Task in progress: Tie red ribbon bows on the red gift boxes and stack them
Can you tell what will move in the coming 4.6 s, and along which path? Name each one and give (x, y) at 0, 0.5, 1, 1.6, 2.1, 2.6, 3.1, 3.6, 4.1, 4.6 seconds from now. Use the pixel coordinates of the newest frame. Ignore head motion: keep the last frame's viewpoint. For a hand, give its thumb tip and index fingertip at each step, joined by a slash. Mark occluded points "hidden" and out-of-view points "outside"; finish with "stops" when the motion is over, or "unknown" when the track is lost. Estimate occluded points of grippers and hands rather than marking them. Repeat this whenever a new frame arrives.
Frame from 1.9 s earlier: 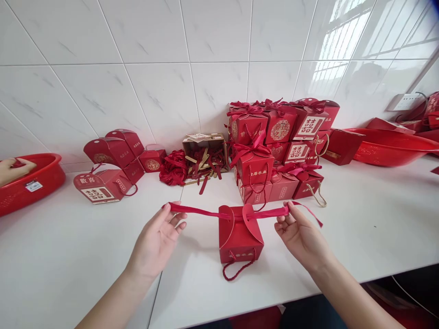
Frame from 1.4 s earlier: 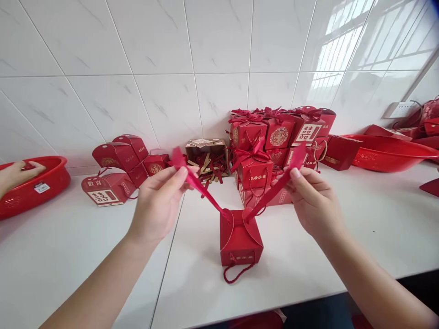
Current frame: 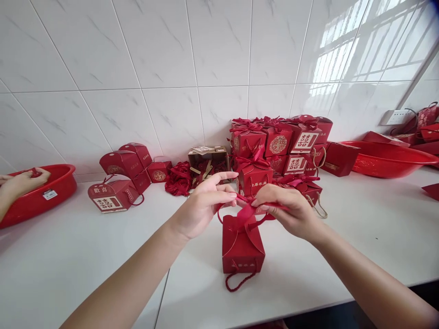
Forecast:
red gift box with round gold emblem and red cord handle: (243, 245) (244, 242) (243, 244) (243, 245) (246, 249) (246, 257) (240, 252) (240, 254) (241, 251) (291, 168)
red satin ribbon: (245, 207) (245, 214) (244, 231) (242, 234) (242, 235) (241, 234) (239, 236) (238, 242) (241, 237) (294, 156)
left hand: (237, 195)/(240, 176) (206, 208)/(204, 184) (215, 230)/(215, 228) (227, 231)/(220, 234) (227, 243)/(231, 251) (231, 241)/(248, 241) (216, 229)/(217, 237) (215, 232)/(210, 241) (211, 230)/(212, 221) (206, 245)/(212, 226)
right hand: (262, 205)/(252, 207) (300, 211)/(296, 212) (290, 223)/(294, 220) (258, 231)/(275, 232) (270, 220)/(269, 229) (243, 245)/(252, 246) (263, 244)/(270, 246) (268, 254)/(274, 261) (261, 278)/(254, 226) (282, 178)/(301, 157)

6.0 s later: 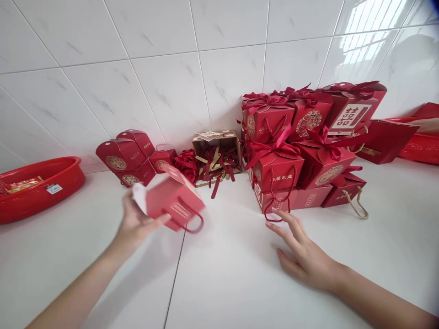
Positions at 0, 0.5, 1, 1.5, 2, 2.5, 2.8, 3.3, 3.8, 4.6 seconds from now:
red gift box with square double-happiness label: (171, 201) (235, 237) (235, 237) (235, 237) (235, 237) (235, 237) (237, 244) (238, 247) (237, 250) (227, 259)
red satin ribbon: hidden hidden hidden (284, 250) (316, 323) (402, 279) (325, 308) (303, 299) (300, 298) (262, 284)
left hand: (168, 213)/(143, 188) (198, 185)/(195, 182) (181, 166)/(177, 165) (296, 322)/(328, 316) outside unknown
right hand: (284, 248)/(267, 226) (285, 244)/(270, 221) (286, 236)/(272, 224) (317, 272)/(275, 274) (321, 215)/(306, 214) (366, 183)/(375, 191) (295, 216)/(312, 242) (274, 229)/(299, 254) (273, 229)/(296, 253) (256, 207)/(251, 216)

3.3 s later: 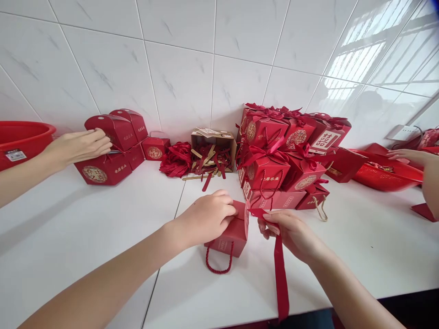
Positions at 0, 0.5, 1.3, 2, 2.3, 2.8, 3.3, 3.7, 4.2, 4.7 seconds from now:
red satin ribbon: (280, 265) (278, 265) (257, 244) (253, 259) (253, 261) (253, 262) (253, 259) (255, 255) (260, 257) (265, 255)
left hand: (228, 215)/(235, 225) (231, 214)/(243, 212) (227, 191)/(229, 179) (217, 202)/(220, 202) (217, 202)/(224, 198) (218, 203)/(224, 199) (219, 200)/(221, 193) (223, 195)/(212, 201) (188, 183)/(182, 183) (226, 221)/(211, 223)
right hand: (263, 214)/(280, 234) (262, 215)/(278, 234) (257, 190)/(252, 197) (234, 202)/(237, 221) (231, 203)/(233, 220) (231, 205)/(233, 221) (228, 203)/(228, 219) (227, 205)/(235, 219) (251, 228)/(256, 239) (254, 239)/(250, 241)

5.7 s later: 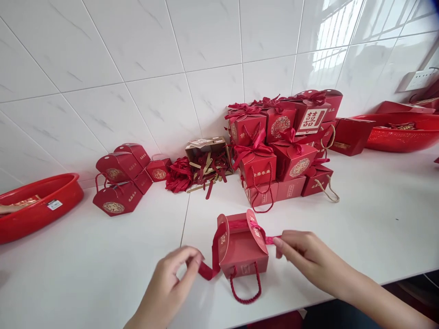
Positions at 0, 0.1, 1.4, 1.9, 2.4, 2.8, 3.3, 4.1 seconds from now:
red gift box with square double-happiness label: (241, 246) (242, 245) (229, 258) (229, 258) (229, 258) (229, 258) (229, 258) (236, 246)
red satin ribbon: (240, 225) (240, 223) (224, 232) (218, 236) (215, 238) (214, 170) (212, 193) (233, 225)
left hand: (204, 254)/(203, 261) (211, 263)/(214, 273) (171, 172)/(171, 161) (180, 151)/(188, 143) (170, 149)/(183, 148) (220, 173)/(221, 185) (208, 192)/(215, 211) unknown
right hand: (273, 238)/(280, 258) (269, 241)/(279, 267) (249, 168)/(243, 166) (239, 143)/(236, 159) (249, 136)/(244, 149) (215, 184)/(202, 179) (241, 192)/(221, 197) (312, 214)/(308, 214)

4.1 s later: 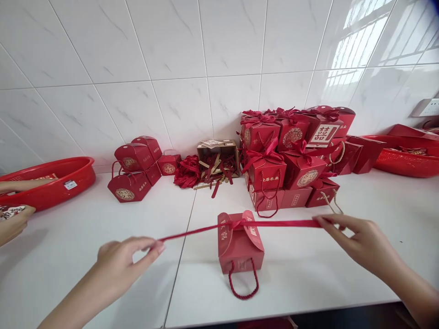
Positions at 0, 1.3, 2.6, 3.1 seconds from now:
red gift box with square double-happiness label: (240, 243) (241, 243) (241, 252) (248, 248)
red satin ribbon: (239, 224) (238, 231) (243, 233) (245, 233)
right hand: (317, 222)/(313, 222) (276, 238)/(291, 250) (261, 242)/(269, 242) (270, 243)/(280, 247)

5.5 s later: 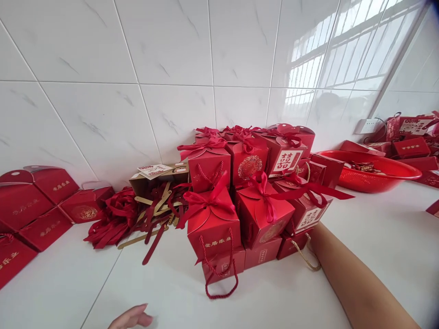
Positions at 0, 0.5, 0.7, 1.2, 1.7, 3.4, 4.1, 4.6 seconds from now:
large red gift box with rounded flaps: (296, 138) (296, 138) (312, 145) (347, 159) (409, 181) outside outside outside
small red gift box with gold emblem and gold cord: (302, 170) (302, 170) (311, 176) (338, 194) (378, 221) outside outside outside
small dark red gift box with gold emblem: hidden hidden hidden (333, 219) (368, 261) (151, 259) (139, 268) (139, 268)

